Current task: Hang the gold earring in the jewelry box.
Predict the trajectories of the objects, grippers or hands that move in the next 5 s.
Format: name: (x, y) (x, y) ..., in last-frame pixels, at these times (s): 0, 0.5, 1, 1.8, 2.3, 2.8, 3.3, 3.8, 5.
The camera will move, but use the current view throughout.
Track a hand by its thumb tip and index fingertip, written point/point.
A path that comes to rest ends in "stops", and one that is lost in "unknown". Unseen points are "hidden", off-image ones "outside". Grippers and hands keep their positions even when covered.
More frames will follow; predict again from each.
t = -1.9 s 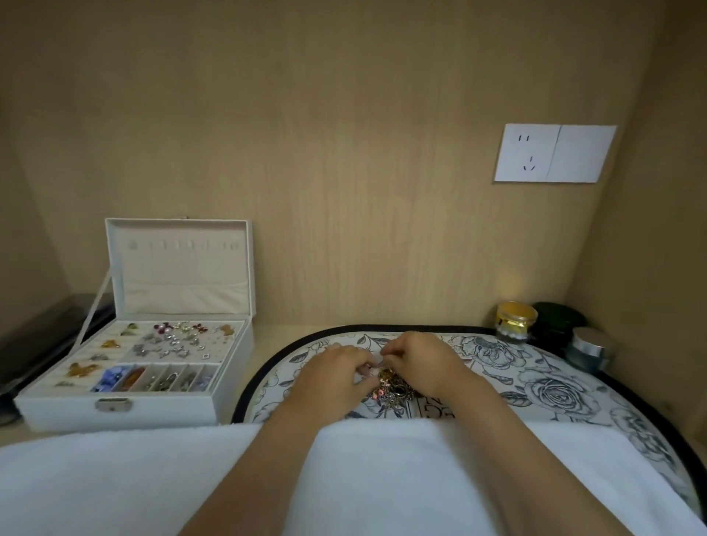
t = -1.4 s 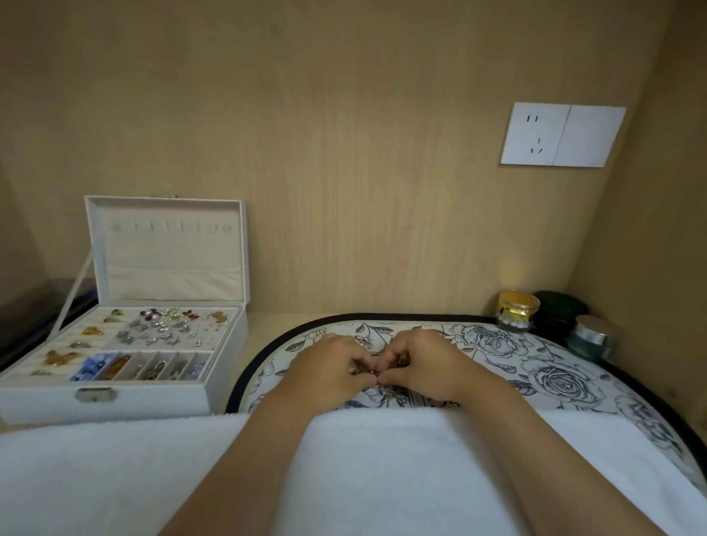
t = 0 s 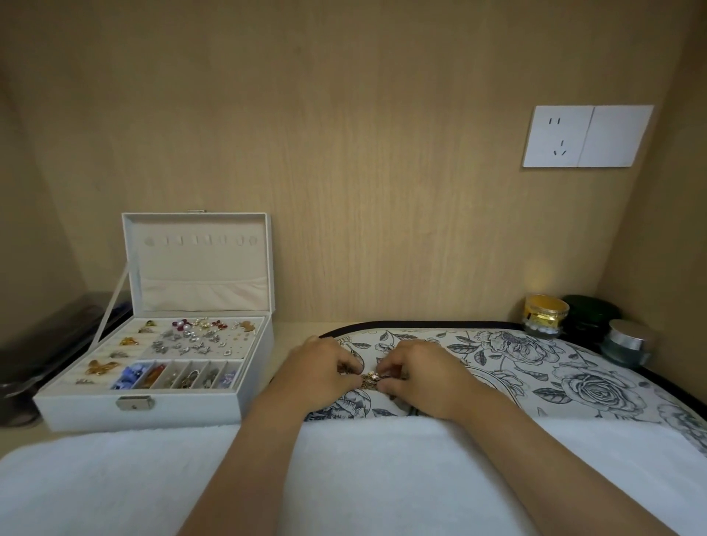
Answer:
gold chain necklace with small pendant: hidden (435, 367) (435, 367) (435, 367) (435, 367) (398, 365) hidden hidden (382, 376)
thin gold chain necklace: hidden hidden hidden (427, 368) (415, 368) (401, 367) hidden hidden (388, 379)
gold jewelry with colored beads: (370, 380) hidden hidden (369, 357) (348, 348) stops
dark silver chain bundle: hidden (449, 377) (467, 386) (470, 398) stops
thin silver necklace: hidden (435, 384) (441, 380) (440, 376) (447, 361) (431, 366) (414, 372) (416, 374) (410, 326)
left hand: (365, 374)/(368, 364) (395, 372)/(406, 374) (426, 360)/(444, 359) (367, 357)/(376, 348) (421, 370)/(426, 361) (381, 377)/(363, 336) (410, 397)/(417, 368) (399, 377)/(404, 368) (383, 331)/(391, 341)
right hand: (375, 384)/(374, 372) (442, 360)/(442, 364) (463, 370)/(461, 374) (473, 360)/(460, 359) (460, 351)/(452, 351) (419, 374)/(397, 366) (462, 376)/(417, 370) (433, 376)/(431, 374) (455, 319)/(436, 305)

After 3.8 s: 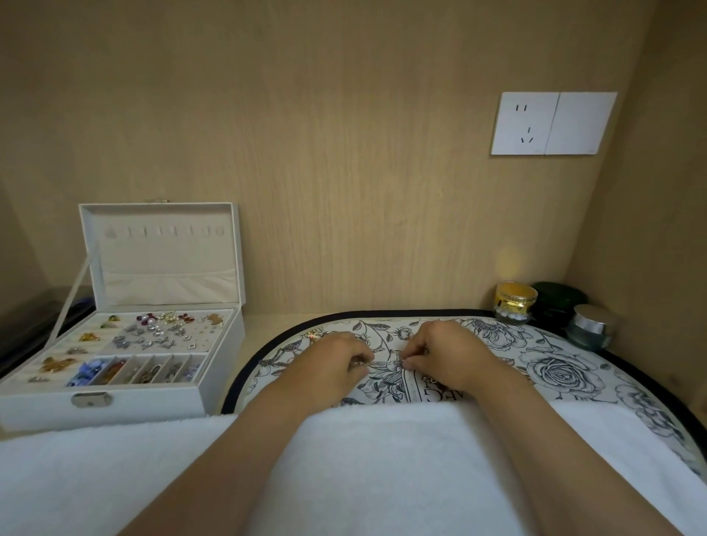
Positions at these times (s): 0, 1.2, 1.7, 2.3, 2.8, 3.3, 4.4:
thin gold chain necklace: hidden (354, 368) (354, 371) (354, 377) (332, 373) stops
thin silver necklace: (386, 362) (377, 315) (392, 372) hidden hidden hidden hidden
left hand: (368, 366)/(373, 357) (350, 320)/(357, 330) (378, 378)/(384, 389) (340, 365)/(356, 360) (322, 351)/(339, 337) (302, 351)/(329, 342) (342, 375)/(336, 378)
right hand: (402, 363)/(401, 362) (423, 307)/(403, 294) (411, 336)/(409, 356) (390, 353)/(380, 370) (374, 349)/(359, 349) (363, 345)/(349, 340) (382, 341)/(377, 349)

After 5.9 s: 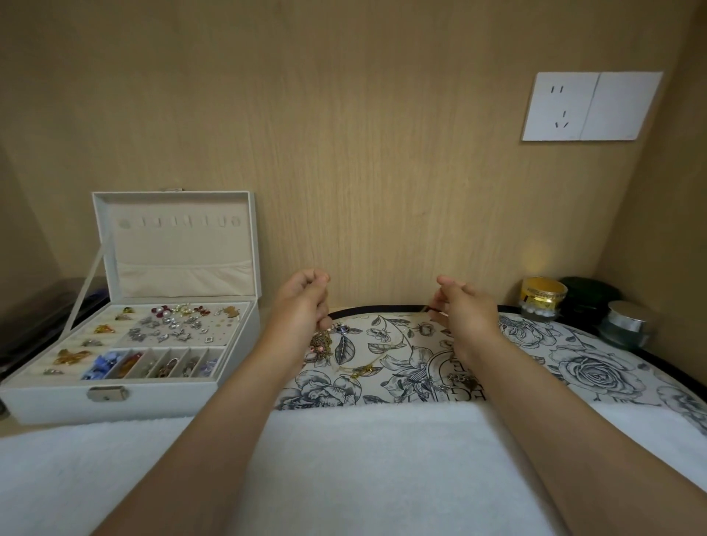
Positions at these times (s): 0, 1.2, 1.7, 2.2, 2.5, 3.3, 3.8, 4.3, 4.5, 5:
gold chain necklace with small pendant: (382, 346) (374, 344) (383, 339) (380, 335) (371, 331) (369, 300) (204, 241) (93, 233) (96, 232) (115, 238)
left hand: (325, 279)/(333, 283) (334, 352)/(340, 364) (356, 356)/(359, 367) (377, 322)/(382, 320) (356, 317)/(370, 327) (363, 271)/(372, 283) (188, 214)/(189, 236) (66, 205)/(64, 225) (70, 208)/(71, 224) (97, 227)/(89, 246)
right hand: (444, 285)/(436, 279) (379, 327)/(377, 334) (388, 314)/(387, 325) (380, 316)/(375, 327) (375, 311)/(370, 322) (379, 273)/(366, 282) (229, 203)/(215, 223) (110, 203)/(113, 211) (117, 204)/(115, 210) (137, 217)/(132, 222)

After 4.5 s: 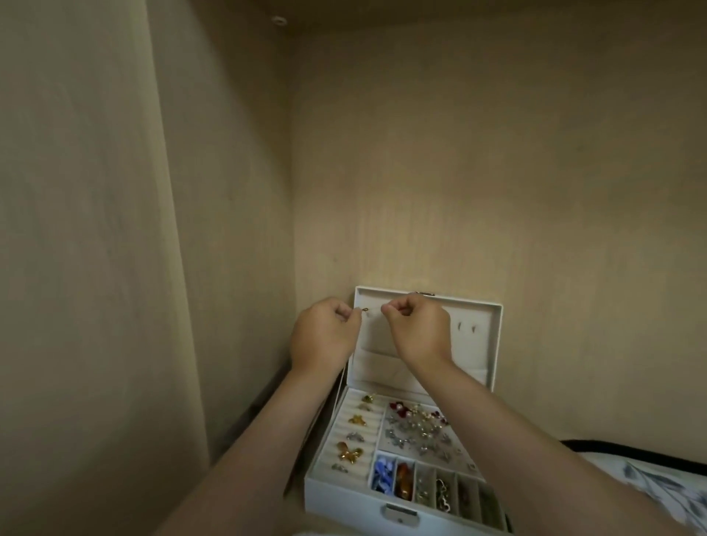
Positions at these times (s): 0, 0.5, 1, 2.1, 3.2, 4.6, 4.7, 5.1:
left hand: (357, 307)/(354, 321) (356, 317)/(354, 337) (364, 334)/(378, 334) (386, 335)/(389, 338) (373, 369)/(376, 352) outside outside outside
right hand: (386, 305)/(385, 310) (385, 311)/(382, 316) (366, 354)/(359, 361) (387, 342)/(385, 355) (381, 336)/(371, 341) outside outside outside

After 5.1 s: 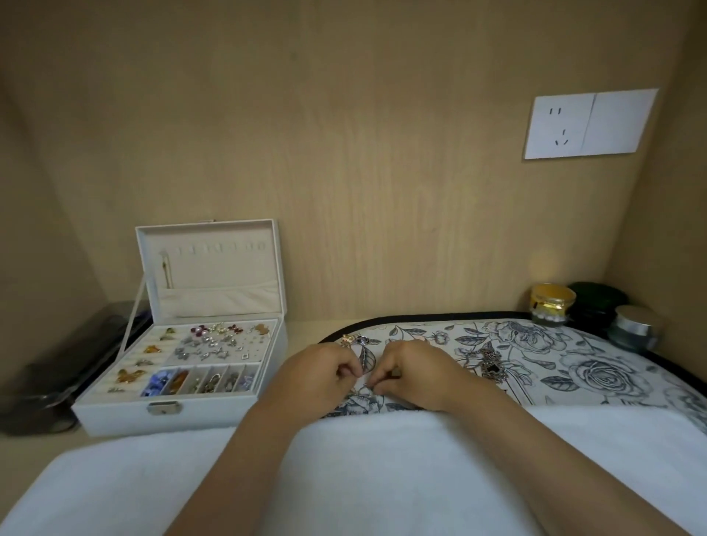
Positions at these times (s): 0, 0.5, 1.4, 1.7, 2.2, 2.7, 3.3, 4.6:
thin gold chain necklace: (363, 389) (374, 376) (347, 382) (348, 348) (246, 298) (160, 269) (165, 268) (166, 264)
left hand: (353, 377)/(363, 377) (379, 386)/(376, 372) (357, 328)/(364, 337) (330, 302)/(338, 312) (246, 276)/(248, 287) (158, 244)/(159, 253) (154, 242)/(155, 260) (169, 284)/(181, 279)
right hand: (374, 390)/(367, 386) (383, 359)/(385, 366) (364, 347)/(365, 363) (362, 310)/(365, 328) (271, 251)/(262, 267) (179, 233)/(184, 241) (178, 237)/(180, 247) (167, 266)/(165, 272)

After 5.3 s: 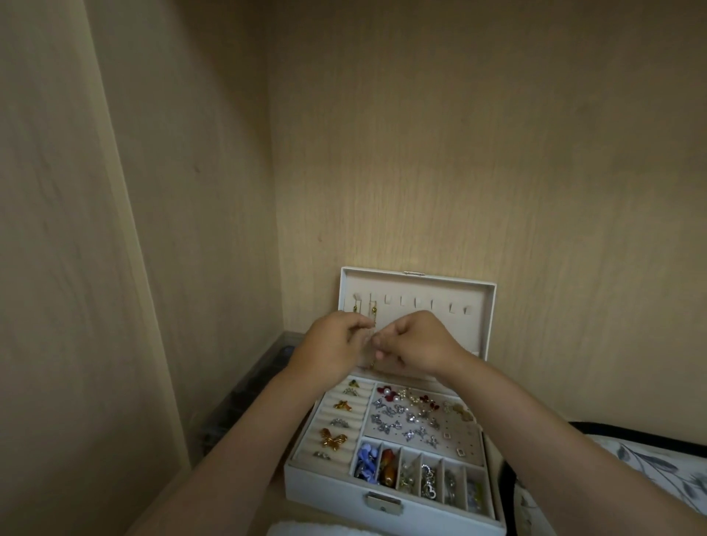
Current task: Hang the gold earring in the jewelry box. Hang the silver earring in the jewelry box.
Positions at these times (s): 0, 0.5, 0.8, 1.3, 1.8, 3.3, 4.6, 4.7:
left hand: (367, 329)/(375, 322) (366, 354)/(373, 329) (368, 352)/(370, 336) (394, 354)/(400, 328) (640, 462)/(636, 459) outside outside outside
right hand: (373, 338)/(375, 353) (379, 308)/(376, 315) (378, 332)/(372, 335) (410, 348)/(403, 332) (700, 489)/(689, 482) outside outside outside

